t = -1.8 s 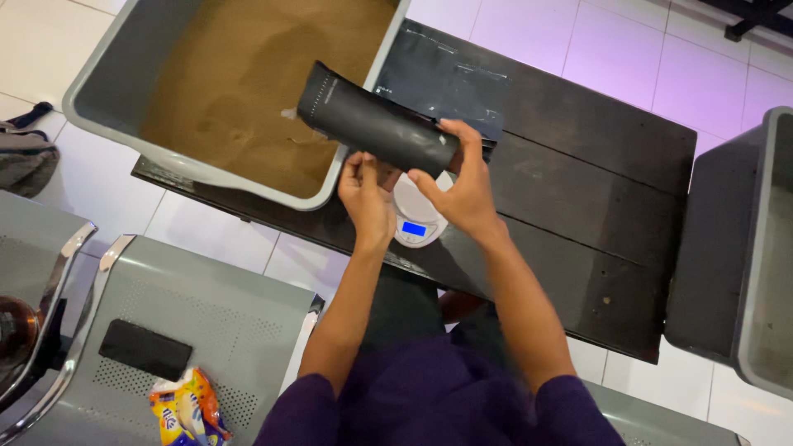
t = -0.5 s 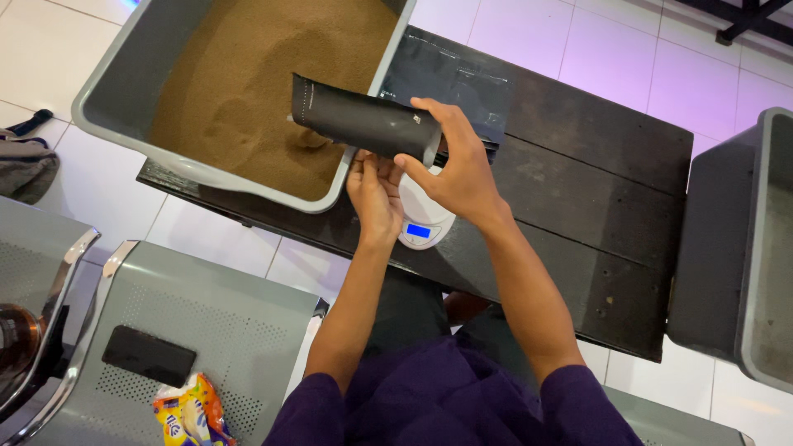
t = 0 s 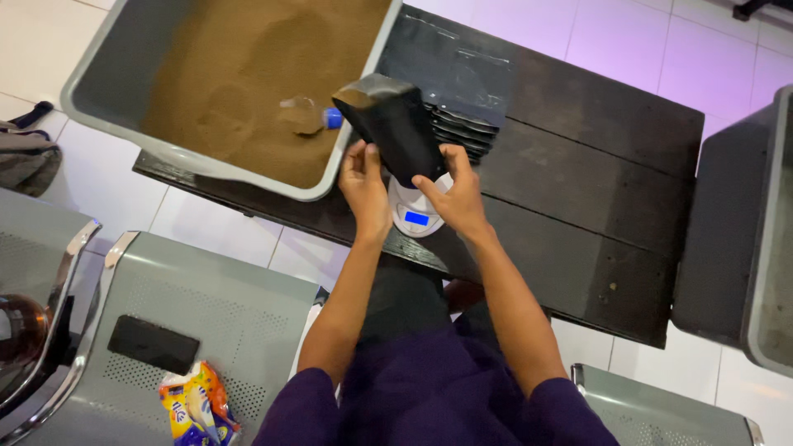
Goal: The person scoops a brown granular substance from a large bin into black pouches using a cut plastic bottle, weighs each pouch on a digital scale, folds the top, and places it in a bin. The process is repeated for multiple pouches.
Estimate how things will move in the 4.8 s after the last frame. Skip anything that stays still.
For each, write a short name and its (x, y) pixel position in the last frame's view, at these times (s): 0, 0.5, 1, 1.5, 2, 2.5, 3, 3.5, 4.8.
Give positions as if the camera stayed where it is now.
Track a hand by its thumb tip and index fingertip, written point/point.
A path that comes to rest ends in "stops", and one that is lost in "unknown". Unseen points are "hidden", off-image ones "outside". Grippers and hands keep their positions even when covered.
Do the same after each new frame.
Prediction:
black stand-up pouch: (394, 128) (441, 164) (437, 168) (437, 168) (417, 144) (362, 109) (360, 112) (373, 121) (432, 163)
left hand: (371, 147)/(366, 142) (404, 168)/(402, 154) (371, 171)/(380, 160) (375, 173)/(370, 152) (389, 158)/(392, 151) (370, 147)/(370, 137) (369, 145)/(366, 132) (363, 147)/(359, 134) (367, 174)/(372, 153)
right hand: (416, 176)/(438, 151) (439, 200)/(462, 164) (494, 189)/(491, 183) (475, 193)/(479, 183) (451, 185)/(464, 168) (405, 152)/(426, 94) (402, 156)/(421, 103) (396, 175)/(428, 122) (463, 196)/(476, 176)

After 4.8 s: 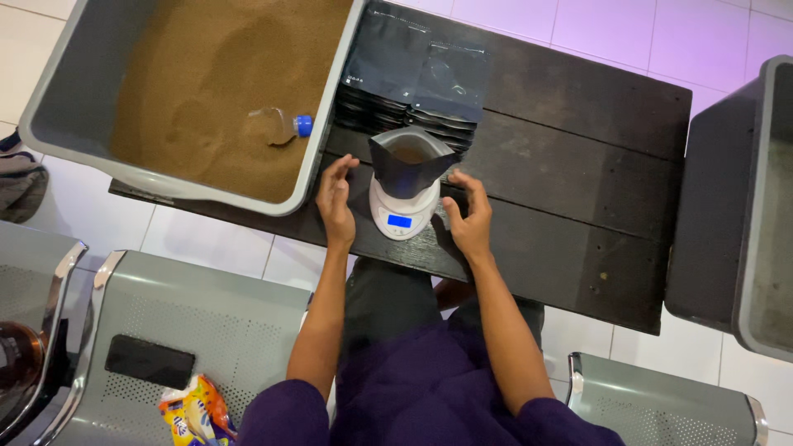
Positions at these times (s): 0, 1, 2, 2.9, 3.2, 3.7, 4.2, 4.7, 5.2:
black stand-up pouch: (409, 162) (364, 135) (335, 126) (417, 161) (414, 165) (414, 165) (407, 155) (354, 116) (326, 107)
left hand: (342, 179)/(347, 157) (352, 156)/(359, 152) (330, 151)/(329, 145) (366, 169)/(367, 147) (333, 171)/(345, 150) (341, 175)/(346, 154) (380, 164)/(379, 152) (351, 148)/(355, 143) (340, 142)/(342, 136)
right hand: (443, 195)/(455, 173) (388, 188)/(416, 137) (369, 175)/(388, 121) (416, 204)/(453, 164) (446, 197)/(460, 174) (440, 199)/(449, 179) (419, 182)/(431, 176) (383, 165)/(421, 107) (355, 147)/(367, 85)

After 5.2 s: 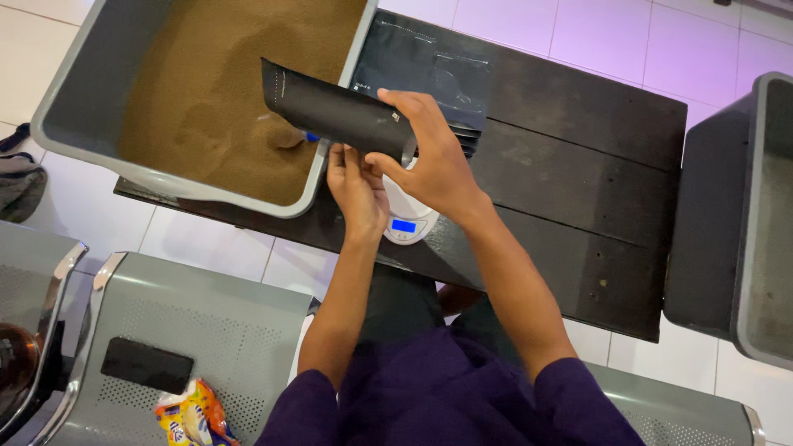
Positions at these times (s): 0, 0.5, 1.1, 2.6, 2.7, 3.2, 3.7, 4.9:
black stand-up pouch: (337, 111) (334, 112) (414, 151) (420, 165) (419, 165) (485, 186) (526, 223) (539, 227)
left hand: (347, 146)/(350, 141) (346, 143)/(347, 135) (380, 160)/(384, 154) (380, 179)/(374, 157) (385, 175)/(383, 158) (452, 184)/(452, 178) (504, 211)/(503, 208) (529, 228)/(531, 217)
right hand: (367, 151)/(381, 91) (368, 150)/(379, 91) (401, 196)/(432, 154) (441, 194)/(448, 176) (439, 188)/(442, 179) (503, 200)/(505, 203) (538, 227)/(544, 227) (548, 231)/(553, 235)

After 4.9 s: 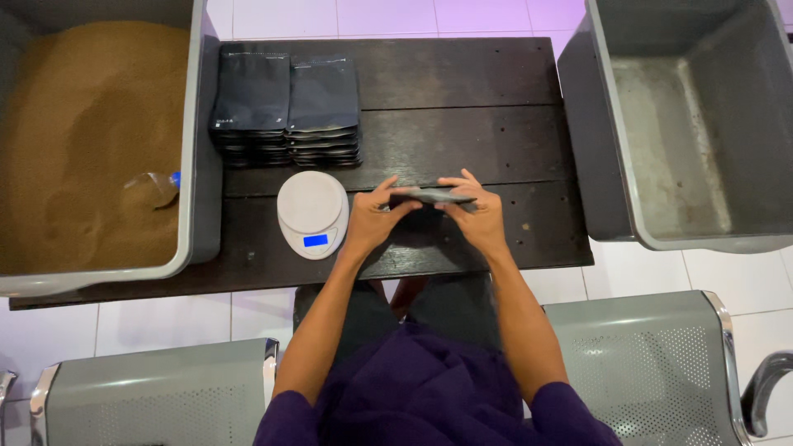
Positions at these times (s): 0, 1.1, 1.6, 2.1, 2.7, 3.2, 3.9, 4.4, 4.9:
black stand-up pouch: (429, 199) (428, 207) (427, 206) (428, 206) (423, 212) (483, 177) (706, 72) (678, 78) (711, 50)
left hand: (419, 204)/(415, 193) (429, 207)/(427, 206) (417, 205)/(422, 198) (425, 211)/(433, 195) (417, 222)/(408, 170) (455, 188)/(475, 154) (681, 71)/(707, 51) (668, 69)/(669, 66) (711, 48)/(701, 35)
right hand: (436, 200)/(443, 202) (428, 205)/(434, 204) (441, 204)/(446, 201) (434, 202)/(434, 199) (443, 214)/(458, 171) (465, 195)/(498, 154) (673, 81)/(729, 69) (646, 92)/(700, 85) (671, 80)/(721, 60)

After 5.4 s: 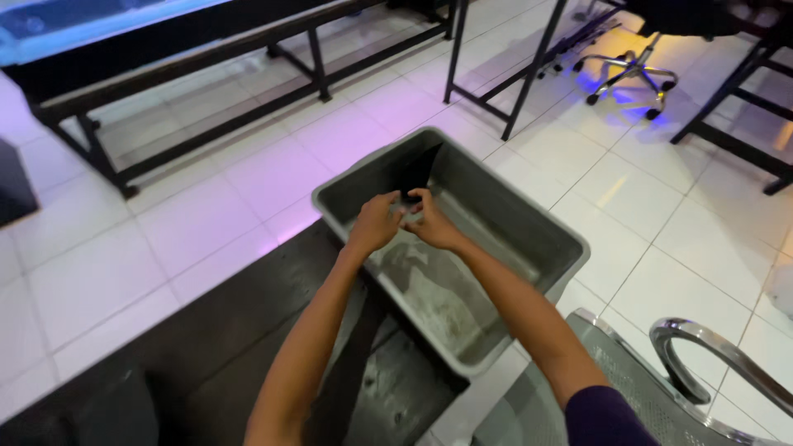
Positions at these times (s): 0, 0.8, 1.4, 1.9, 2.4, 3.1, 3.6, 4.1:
black stand-up pouch: (104, 422) (104, 422) (104, 422) outside outside outside outside outside
left hand: (402, 211)/(397, 192) outside outside outside outside outside outside outside
right hand: (401, 223)/(410, 194) outside/(198, 432) outside/(110, 443) outside (196, 444)/(189, 362) outside outside outside

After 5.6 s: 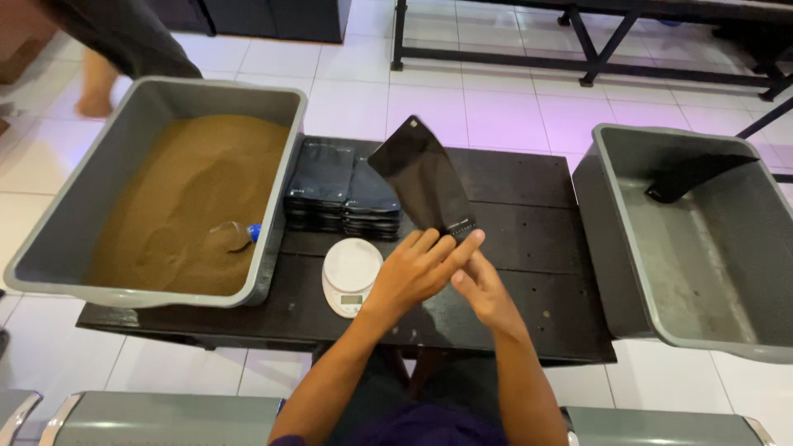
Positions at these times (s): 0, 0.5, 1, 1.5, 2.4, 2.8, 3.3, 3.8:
black stand-up pouch: (424, 180) (434, 211) (426, 226) (432, 232) (437, 254) (439, 250) (257, 207) (98, 234)
left hand: (453, 253)/(479, 234) (406, 219)/(385, 188) (379, 192)/(374, 188) (377, 209)/(375, 205) (383, 267)/(373, 266) (397, 291)/(385, 219) (282, 250)/(228, 191) (113, 229)/(29, 228)
right hand: (451, 272)/(444, 236) (472, 275)/(452, 244) (452, 274)/(451, 250) (468, 265)/(461, 257) (486, 283)/(480, 287) (461, 268)/(482, 268) (343, 194)/(343, 163) (262, 240)/(256, 216)

